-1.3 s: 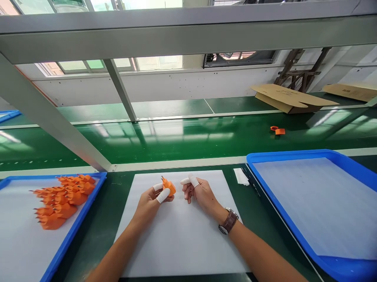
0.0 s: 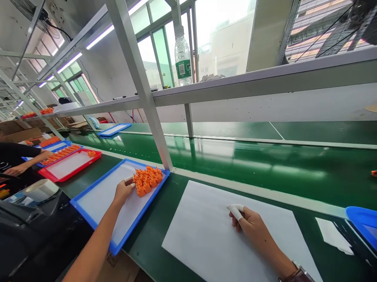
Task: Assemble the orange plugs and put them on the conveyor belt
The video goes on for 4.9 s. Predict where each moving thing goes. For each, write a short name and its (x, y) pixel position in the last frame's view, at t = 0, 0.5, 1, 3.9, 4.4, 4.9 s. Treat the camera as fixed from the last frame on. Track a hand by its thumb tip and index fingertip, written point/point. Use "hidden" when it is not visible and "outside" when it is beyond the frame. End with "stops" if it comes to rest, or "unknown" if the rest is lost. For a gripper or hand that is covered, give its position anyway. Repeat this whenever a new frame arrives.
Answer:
orange plug: (374, 173) (374, 173) (374, 173) hidden hidden (253, 198)
left hand: (134, 175)/(132, 177) (187, 173)/(186, 166) (225, 198)/(235, 196) unknown
right hand: (232, 208)/(231, 216) (233, 208)/(232, 214) (232, 211)/(232, 216) (241, 196)/(241, 193) unknown

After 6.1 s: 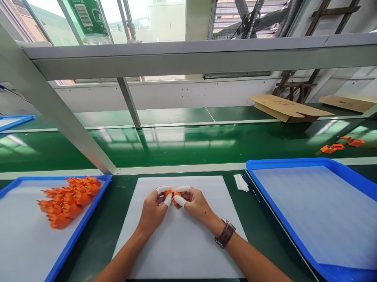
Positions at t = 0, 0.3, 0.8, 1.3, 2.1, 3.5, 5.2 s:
orange plug: (173, 195) (176, 194) (176, 197) (173, 189) (24, 206) hidden hidden
left hand: (171, 197)/(171, 189) (172, 201)/(175, 188) (174, 201)/(177, 194) (173, 193)/(172, 185) (42, 211)/(25, 206) (193, 190)/(177, 208) unknown
right hand: (175, 197)/(176, 191) (181, 195)/(177, 190) (180, 197)/(175, 194) (187, 180)/(181, 188) (181, 192)/(181, 200) (183, 196)/(183, 203) unknown

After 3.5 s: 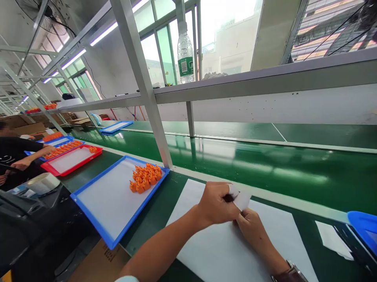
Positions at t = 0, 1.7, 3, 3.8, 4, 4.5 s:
orange plug: outside outside outside (342, 221) (257, 192) (228, 186)

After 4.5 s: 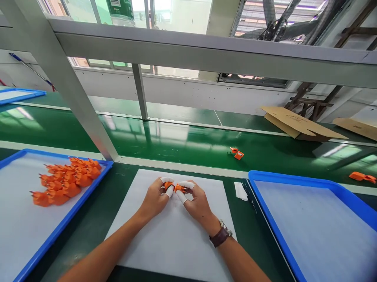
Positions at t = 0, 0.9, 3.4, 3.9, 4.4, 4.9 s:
orange plug: (175, 187) (177, 192) hidden (126, 189) outside hidden
left hand: (172, 187)/(174, 181) (173, 195)/(177, 188) unknown

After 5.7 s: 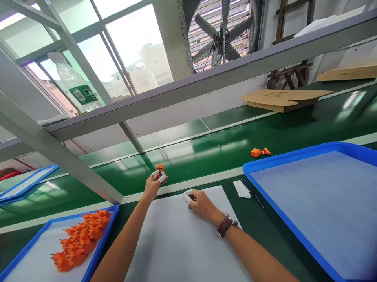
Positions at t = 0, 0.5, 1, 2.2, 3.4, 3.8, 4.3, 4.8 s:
orange plug: (161, 171) (180, 205) (181, 211) (188, 215) (55, 255) hidden hidden hidden
orange plug: (259, 152) (259, 152) (259, 152) (259, 152) (259, 152) (259, 152) (190, 171) (178, 199)
left hand: (166, 175)/(163, 172) (170, 213)/(172, 204) (165, 214)/(168, 208) (172, 219)/(176, 209) (52, 263)/(52, 255) (101, 204)/(101, 195) (192, 173)/(189, 165) (177, 206)/(176, 196)
right hand: (186, 197)/(186, 202) (175, 206)/(174, 208) (171, 217)/(170, 216) (176, 210)/(177, 213) (179, 212)/(181, 217) (177, 211)/(179, 216) (181, 208)/(181, 213) (186, 189)/(182, 202)

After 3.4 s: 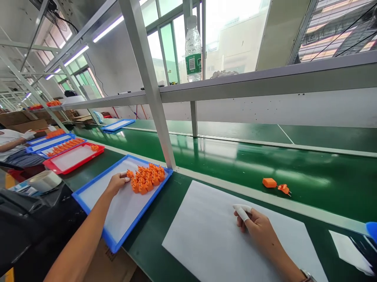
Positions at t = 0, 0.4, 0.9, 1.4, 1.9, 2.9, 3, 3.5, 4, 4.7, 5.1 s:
orange plug: (275, 186) (275, 186) (270, 178) (269, 206) (238, 201) (238, 203) (238, 204) (237, 204) (238, 205) (239, 197) (239, 201)
left hand: (132, 179)/(132, 174) (171, 160)/(171, 153) (260, 180)/(257, 169) (240, 203)/(241, 193) (227, 204)/(229, 198) (226, 210)/(231, 199) (227, 210)/(232, 201) (226, 210)/(234, 207) (228, 211)/(235, 208) (230, 208)/(232, 197) (231, 212)/(235, 200)
right hand: (238, 209)/(236, 214) (239, 208)/(237, 213) (242, 207)/(242, 212) (261, 194)/(246, 202) (238, 211)/(237, 197) (239, 211)/(235, 204) (239, 212)/(234, 205) (238, 213)/(233, 207) (237, 210)/(234, 207) (246, 204)/(238, 200) (243, 205)/(238, 202)

